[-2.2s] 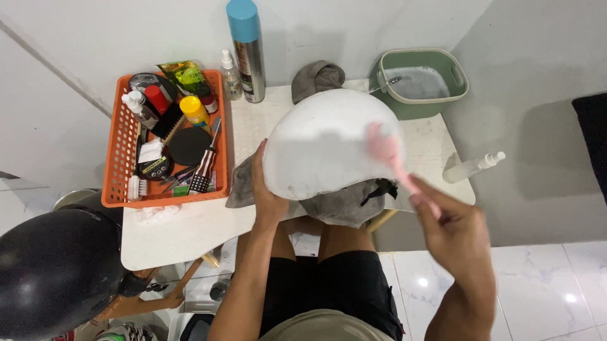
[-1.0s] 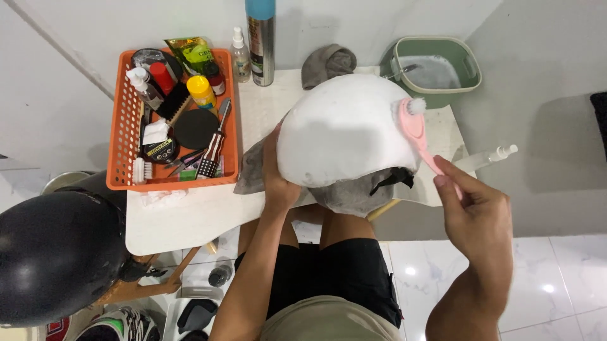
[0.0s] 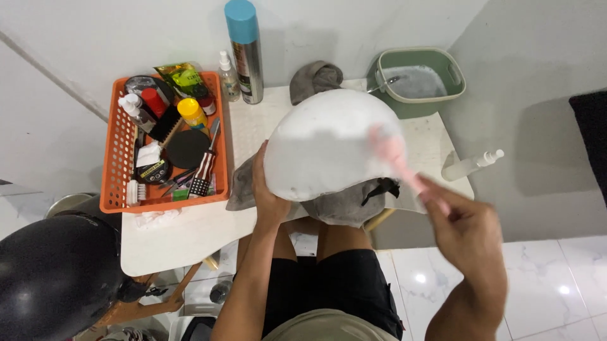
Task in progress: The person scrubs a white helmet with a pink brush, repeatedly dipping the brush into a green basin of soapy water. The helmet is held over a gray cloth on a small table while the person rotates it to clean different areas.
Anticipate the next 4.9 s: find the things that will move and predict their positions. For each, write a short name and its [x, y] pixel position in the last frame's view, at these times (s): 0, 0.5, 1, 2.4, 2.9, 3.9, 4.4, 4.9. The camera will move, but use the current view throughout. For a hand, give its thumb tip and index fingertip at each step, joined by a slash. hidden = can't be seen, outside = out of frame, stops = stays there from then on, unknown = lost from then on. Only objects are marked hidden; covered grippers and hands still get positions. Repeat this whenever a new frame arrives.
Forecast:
white helmet: [335, 144] [335, 143] [336, 144] [327, 133] [325, 131] [331, 135] stops
pink scrub brush: [401, 169] [391, 181] [410, 162] [413, 187] [412, 178] [430, 167] [438, 167] [435, 172]
left hand: [302, 178]/[264, 145] [303, 177]/[264, 144] [298, 174]/[263, 144] [286, 171]/[257, 147] stops
right hand: [420, 201]/[415, 182] [417, 210]/[410, 189] [416, 169]/[399, 168] [438, 209]/[435, 197] [429, 203]/[424, 190] [443, 193]/[438, 183] [448, 195]/[446, 188] [444, 200]/[444, 202]

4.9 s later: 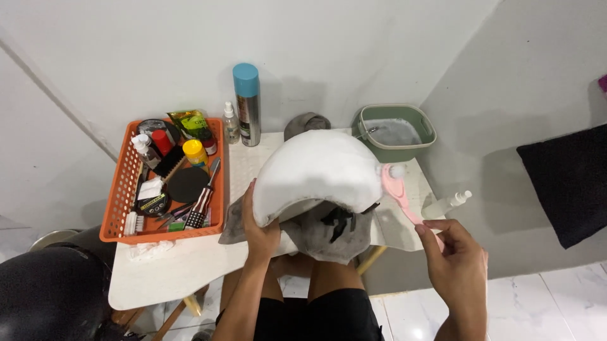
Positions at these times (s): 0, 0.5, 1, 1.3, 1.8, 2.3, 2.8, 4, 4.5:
white helmet: [318, 174] [317, 174] [315, 173] [318, 172] [316, 169] [318, 177] [319, 182] stops

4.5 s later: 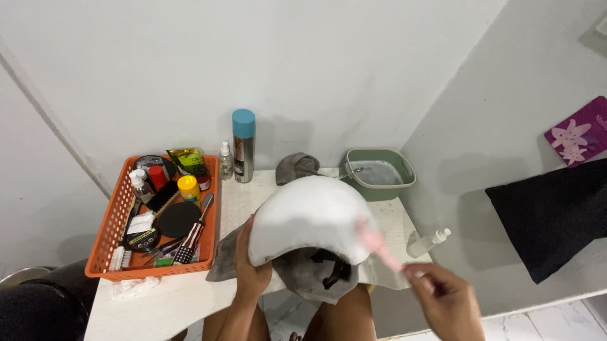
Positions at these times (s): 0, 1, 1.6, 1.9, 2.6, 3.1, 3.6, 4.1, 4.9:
pink scrub brush: [386, 255] [373, 267] [395, 246] [375, 272] [381, 235] [384, 216] [354, 232] [380, 244] [379, 244]
left hand: [265, 249]/[249, 219] [272, 248]/[252, 220] [273, 246]/[253, 219] [269, 249]/[251, 220] [262, 248]/[248, 217] [282, 249]/[252, 213] [277, 254]/[240, 222] [274, 256]/[239, 223] [279, 258]/[239, 223]
right hand: [404, 278]/[399, 276] [396, 280]/[399, 285] [410, 264]/[412, 270] [399, 284]/[397, 284] [373, 259]/[378, 244] [367, 234]/[382, 209] [363, 255]/[367, 234] [393, 271]/[392, 252] [390, 274]/[384, 258]

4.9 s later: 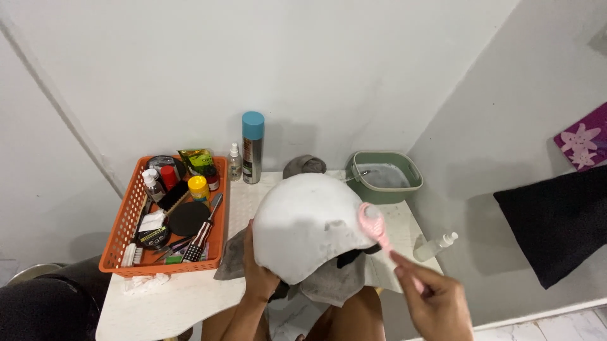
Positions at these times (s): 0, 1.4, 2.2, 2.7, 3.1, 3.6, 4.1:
pink scrub brush: [387, 245] [366, 268] [369, 267] [370, 272] [389, 249] [391, 253] [370, 263]
left hand: [287, 257]/[249, 222] [286, 256]/[249, 221] [286, 257]/[250, 223] [288, 261]/[252, 226] [287, 263]/[251, 226] [290, 261]/[251, 226] [282, 227]/[254, 201]
right hand: [398, 275]/[392, 259] [387, 280]/[384, 275] [393, 280]/[388, 282] [397, 284]/[392, 287] [403, 276]/[401, 281] [404, 278]/[401, 280] [384, 279]/[380, 280]

